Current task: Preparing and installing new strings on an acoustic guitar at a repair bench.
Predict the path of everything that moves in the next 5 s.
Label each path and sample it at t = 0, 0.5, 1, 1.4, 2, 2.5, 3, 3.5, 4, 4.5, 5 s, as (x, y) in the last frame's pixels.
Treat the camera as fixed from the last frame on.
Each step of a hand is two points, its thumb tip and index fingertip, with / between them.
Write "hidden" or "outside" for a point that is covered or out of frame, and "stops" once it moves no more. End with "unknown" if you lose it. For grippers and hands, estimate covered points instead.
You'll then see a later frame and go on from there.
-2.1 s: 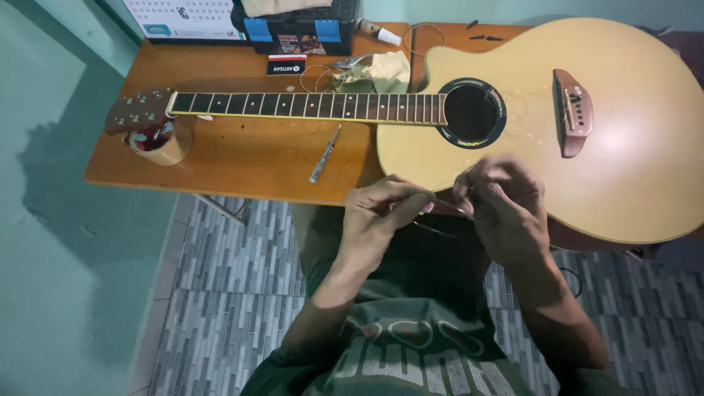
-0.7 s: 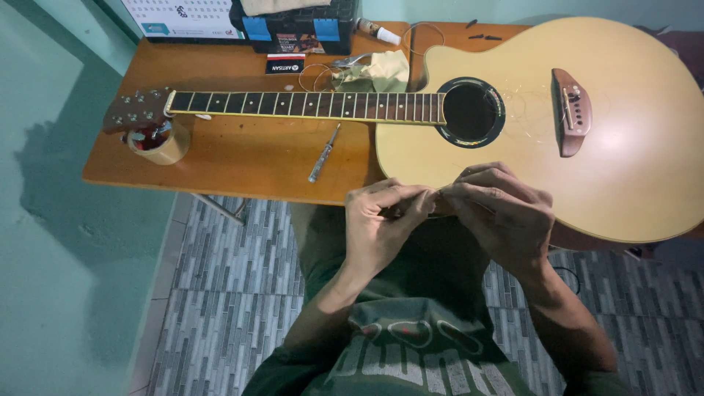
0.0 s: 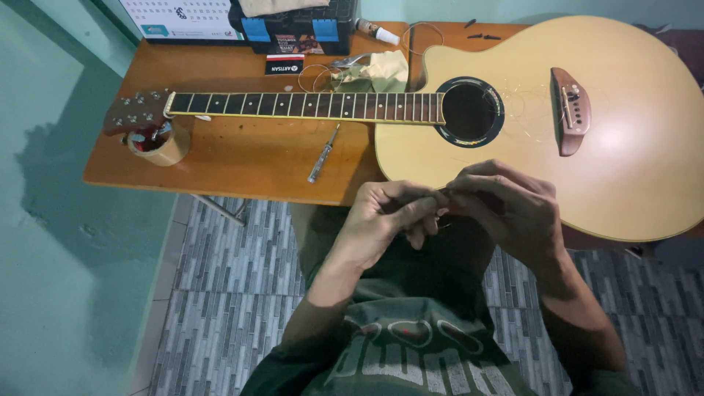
coiled guitar string: (440, 210) (439, 210) (434, 234) (426, 236) (427, 224) (428, 226) (432, 210) (435, 206) (433, 207) (436, 209) (428, 210)
left hand: (434, 206)/(442, 197) (432, 203)/(440, 203) (427, 212)/(427, 214) (421, 218)/(421, 219) (427, 208)/(437, 203) (432, 205)/(442, 213) (434, 195)/(432, 204) (423, 195)/(430, 155) (425, 204)/(432, 156) (429, 205)/(438, 158) (421, 195)/(424, 155)
right hand: (451, 201)/(448, 183) (453, 207)/(457, 189) (450, 223)/(449, 220) (445, 232)/(436, 230) (458, 199)/(441, 193) (460, 189)/(443, 184) (455, 191)/(451, 200) (475, 184)/(447, 191) (449, 191)/(439, 193) (451, 185)/(444, 189) (457, 184)/(450, 193)

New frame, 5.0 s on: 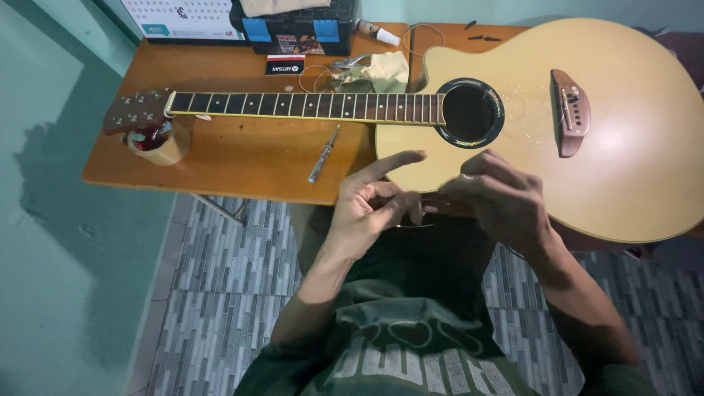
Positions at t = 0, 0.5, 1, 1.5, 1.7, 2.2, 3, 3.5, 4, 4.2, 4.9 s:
coiled guitar string: (428, 210) (421, 214) (411, 202) (394, 212) (393, 208) (395, 199) (402, 198) (404, 195) (406, 194) stops
left hand: (421, 195)/(424, 155) (411, 203)/(420, 196) (399, 192)/(408, 182) (379, 196)/(385, 185) (379, 196)/(384, 186) (380, 190)/(385, 176) (389, 190)/(392, 180) (380, 188)/(389, 179) (381, 186)/(393, 180) (389, 188)/(397, 180) (388, 175)/(396, 167)
right hand: (457, 184)/(450, 193) (441, 185)/(434, 187) (419, 178)/(414, 178) (389, 183)/(388, 186) (385, 185)/(384, 183) (399, 169)/(393, 172) (398, 184)/(395, 181) (412, 165)/(392, 173) (418, 167)/(391, 174) (412, 163)/(398, 172) (405, 154)/(401, 156)

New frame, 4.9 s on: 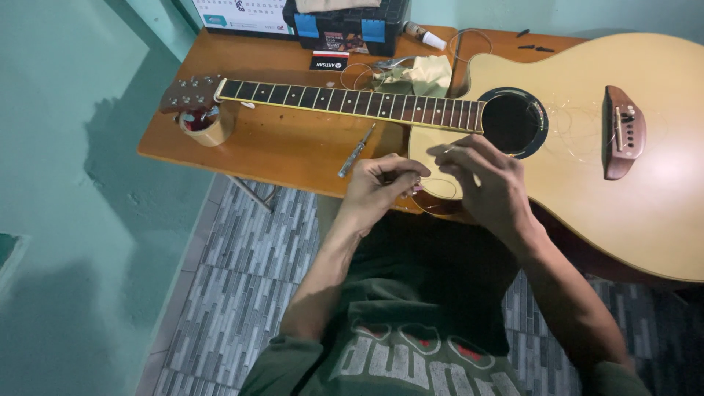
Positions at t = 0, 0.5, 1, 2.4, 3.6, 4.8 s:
left hand: (418, 177)/(426, 170) (424, 172)/(430, 163) (413, 157)/(422, 154) (436, 177)/(440, 169) (416, 177)/(420, 190) (416, 171)/(424, 174)
right hand: (437, 158)/(433, 159) (437, 160)/(437, 156) (439, 166)/(438, 159) (451, 161)/(451, 165) (455, 172)/(450, 176) (444, 192)/(436, 185)

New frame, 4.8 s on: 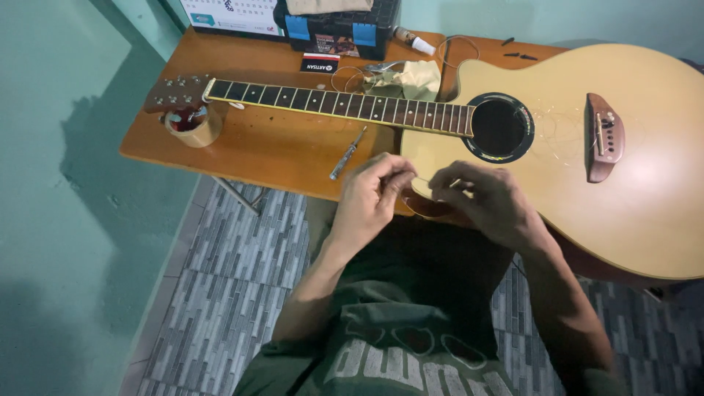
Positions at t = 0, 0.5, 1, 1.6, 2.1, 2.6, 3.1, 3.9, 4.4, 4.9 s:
coiled guitar string: (427, 199) (436, 215) (437, 214) (433, 202) (427, 201) (420, 204) (417, 211) (418, 211) (434, 216) (438, 216)
left hand: (410, 174)/(418, 177) (424, 199)/(429, 187) (438, 190)/(438, 187) (430, 185)/(424, 183) (413, 167)/(419, 170) (417, 180)/(421, 176) (412, 178)/(419, 177) (422, 174)/(429, 176) (430, 196)/(441, 218) (430, 203)/(449, 213)
right hand: (437, 195)/(429, 187) (447, 195)/(438, 191) (444, 188)/(436, 187) (442, 182)/(438, 183) (436, 176)/(432, 178) (435, 174)/(432, 175) (440, 180)/(438, 178) (452, 170)/(447, 176) (449, 173)/(443, 183) (449, 175)/(443, 184)

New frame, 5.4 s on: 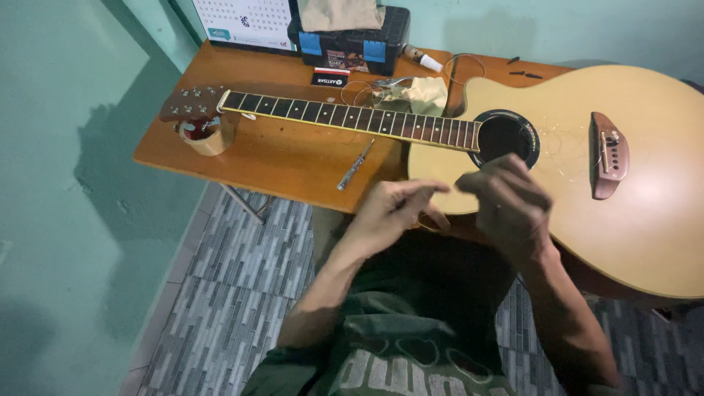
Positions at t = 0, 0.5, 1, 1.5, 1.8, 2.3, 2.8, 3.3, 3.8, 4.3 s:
coiled guitar string: (443, 212) (439, 200) (441, 199) (442, 192) (441, 196) (439, 197) (444, 206) (456, 208) (457, 206) (442, 209)
left hand: (431, 190)/(454, 190) (427, 195)/(425, 168) (423, 185)/(423, 165) (410, 171)/(423, 158) (411, 170)/(430, 159) (417, 179)/(430, 158) (446, 210)/(454, 188) (441, 202)/(444, 180) (441, 198)/(447, 180) (438, 190)/(439, 182)
right hand: (466, 176)/(454, 187) (482, 168)/(475, 173) (484, 167)/(487, 178) (477, 168)/(478, 170) (476, 180)/(477, 184) (454, 187)/(446, 193) (469, 205)/(467, 210) (490, 194)/(491, 195) (483, 193)/(485, 190) (445, 211)/(439, 203)

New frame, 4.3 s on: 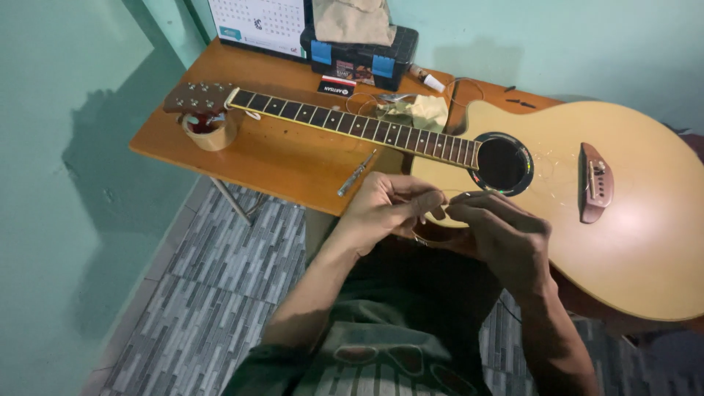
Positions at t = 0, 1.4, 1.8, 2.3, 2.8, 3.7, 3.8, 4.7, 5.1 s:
coiled guitar string: (445, 218) (448, 215) (446, 209) (445, 212) (441, 209) (443, 214) (443, 215) (460, 216) (461, 214)
right hand: (448, 221)/(443, 213) (479, 175)/(468, 188) (451, 194)/(452, 196) (466, 190)/(462, 191) (443, 203)/(451, 195) (455, 195)/(449, 190) (468, 189)/(457, 184) (486, 184)/(490, 188) (482, 188)/(484, 193)

